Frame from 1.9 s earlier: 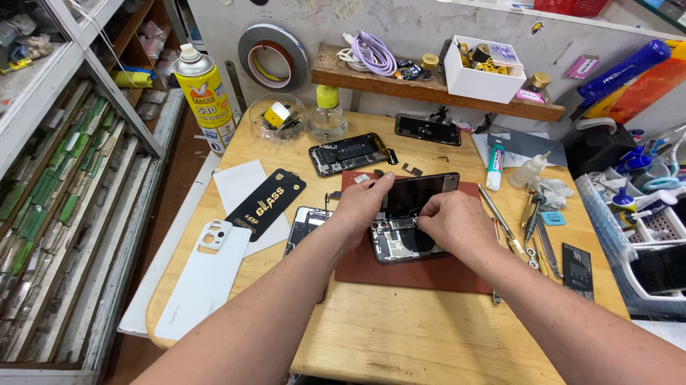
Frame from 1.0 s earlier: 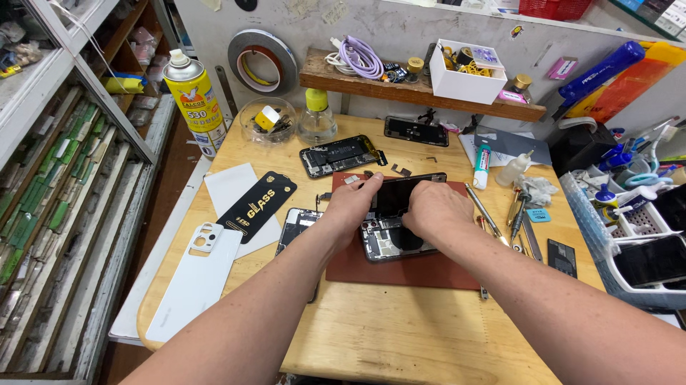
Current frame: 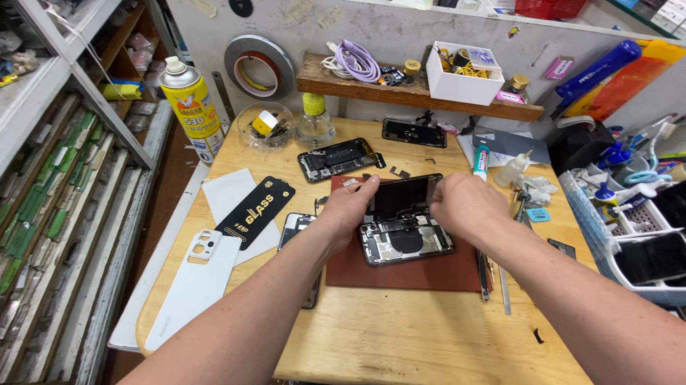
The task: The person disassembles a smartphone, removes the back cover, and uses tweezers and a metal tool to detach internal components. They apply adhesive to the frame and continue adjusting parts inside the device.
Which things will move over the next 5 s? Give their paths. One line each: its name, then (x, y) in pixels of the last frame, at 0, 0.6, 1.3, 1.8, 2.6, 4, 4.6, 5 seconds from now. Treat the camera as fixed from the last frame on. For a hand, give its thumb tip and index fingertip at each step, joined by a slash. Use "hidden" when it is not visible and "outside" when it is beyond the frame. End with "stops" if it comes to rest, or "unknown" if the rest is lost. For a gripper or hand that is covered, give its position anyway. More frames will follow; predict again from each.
open phone chassis with exposed internals: (406, 241) (406, 241) (406, 241) (404, 239) (427, 180) (407, 227) (385, 253) (382, 261)
black phone display assembly: (406, 196) (431, 215) (584, 302) (579, 281) stops
black curved tweezers: (482, 274) (482, 274) (482, 274) (482, 274) (482, 274) (482, 274) (570, 223) (479, 230)
left hand: (377, 176)/(385, 190) (412, 173)/(420, 194) (407, 256)/(417, 273) (396, 268)/(403, 283) (411, 195)/(424, 187) (393, 211)/(400, 201) (381, 240)/(388, 239) (378, 244)/(382, 242)
right hand: (444, 210)/(441, 206) (442, 252)/(439, 172) (555, 315)/(610, 282) (431, 277)/(407, 209) (452, 198)/(470, 144) (495, 244)/(499, 239) (456, 229)/(457, 217) (418, 243)/(407, 234)

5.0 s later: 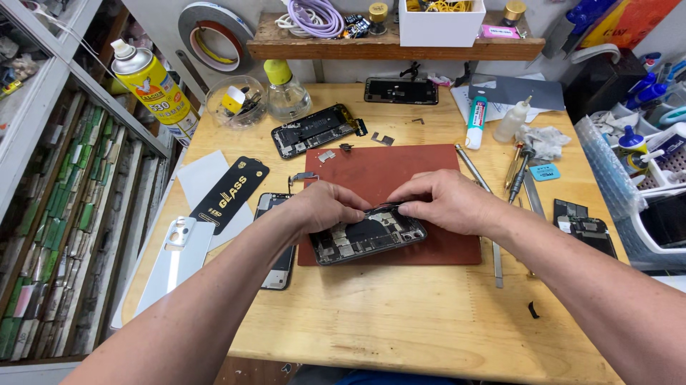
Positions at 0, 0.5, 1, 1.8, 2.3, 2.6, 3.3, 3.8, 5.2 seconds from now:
open phone chassis with exposed internals: (368, 234) (367, 233) (368, 234) (367, 235) (368, 234) (367, 235) (386, 209) (388, 192) (393, 198)
black curved tweezers: (394, 203) (386, 205) (383, 210) (380, 213) (388, 211) (402, 207) (466, 164) (463, 164) (487, 171)
left hand: (362, 217)/(369, 213) (362, 216)/(370, 212) (362, 216)/(370, 213) (362, 216)/(369, 212) (361, 215)/(368, 213) (362, 216)/(369, 212) (370, 194)/(388, 186) (370, 178)/(396, 168) (373, 181)/(399, 168)
right hand: (403, 212)/(392, 203) (400, 213)/(390, 206) (399, 213)/(389, 206) (398, 214)/(389, 207) (403, 212)/(394, 206) (412, 208)/(404, 203) (465, 169)/(463, 163) (470, 173)/(465, 159) (462, 174)/(462, 188)

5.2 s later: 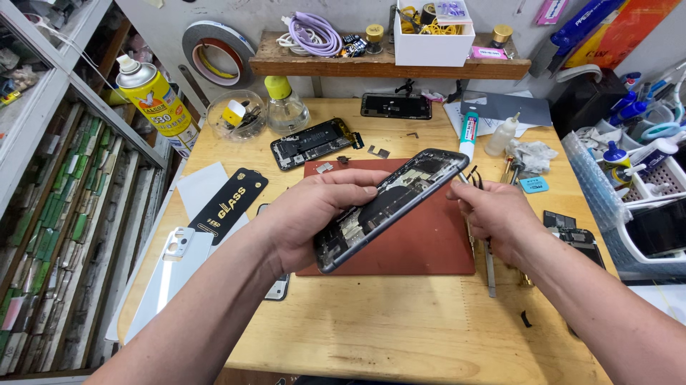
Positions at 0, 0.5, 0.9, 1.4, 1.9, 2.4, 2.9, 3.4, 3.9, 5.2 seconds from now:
open phone chassis with exposed internals: (390, 209) (393, 216) (391, 215) (416, 228) (414, 225) (385, 239) (392, 252) (384, 247) stops
black curved tweezers: (477, 184) (470, 213) (468, 213) (468, 205) (478, 173) (445, 185) (413, 214) (407, 214) (405, 218) (413, 215)
left hand: (370, 193)/(395, 180) (370, 195)/(389, 185) (367, 193)/(382, 178) (392, 221)/(406, 210) (388, 219)/(403, 205) (369, 233)/(375, 229) (383, 216)/(385, 201) (341, 231)/(336, 229) (353, 234)/(340, 241) (353, 244)/(341, 242)
right hand: (455, 186)/(455, 201) (469, 161)/(460, 194) (466, 161)/(447, 187) (462, 157)/(447, 182) (447, 172)/(439, 168) (444, 196)/(438, 189) (420, 226)/(408, 221) (400, 221)/(402, 213) (398, 224)/(399, 216) (407, 219)/(410, 213)

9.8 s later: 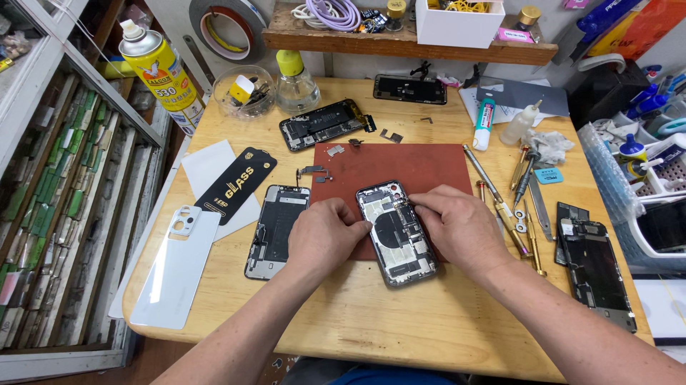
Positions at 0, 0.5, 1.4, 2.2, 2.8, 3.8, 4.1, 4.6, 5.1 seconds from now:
left hand: (369, 227)/(350, 231) (368, 228)/(348, 231) (368, 227)/(350, 231) (381, 207)/(373, 202) (388, 197)/(391, 189) (387, 196)/(380, 169) (382, 194)/(371, 169) (387, 202)/(371, 176) (389, 201)/(375, 177)

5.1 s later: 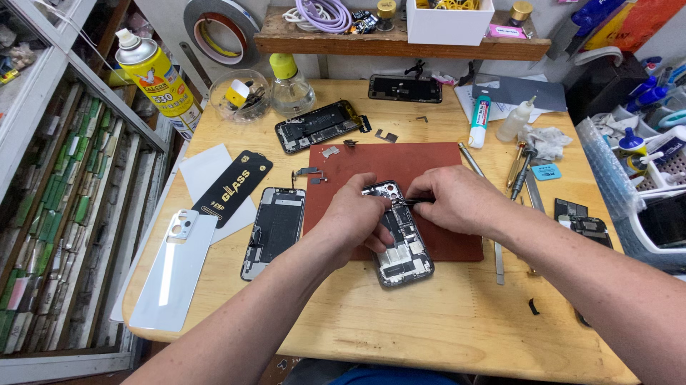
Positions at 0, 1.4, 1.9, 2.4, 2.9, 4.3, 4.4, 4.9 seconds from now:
left hand: (385, 202)/(371, 178) (367, 198)/(368, 176) (371, 243)/(362, 233) (373, 250)/(371, 247) stops
right hand: (418, 209)/(410, 199) (408, 216)/(413, 212) (406, 215)/(409, 215) (406, 220)/(413, 217) (408, 215)/(411, 219) (404, 219)/(412, 217) (403, 218)/(412, 214) (402, 216)/(411, 209)

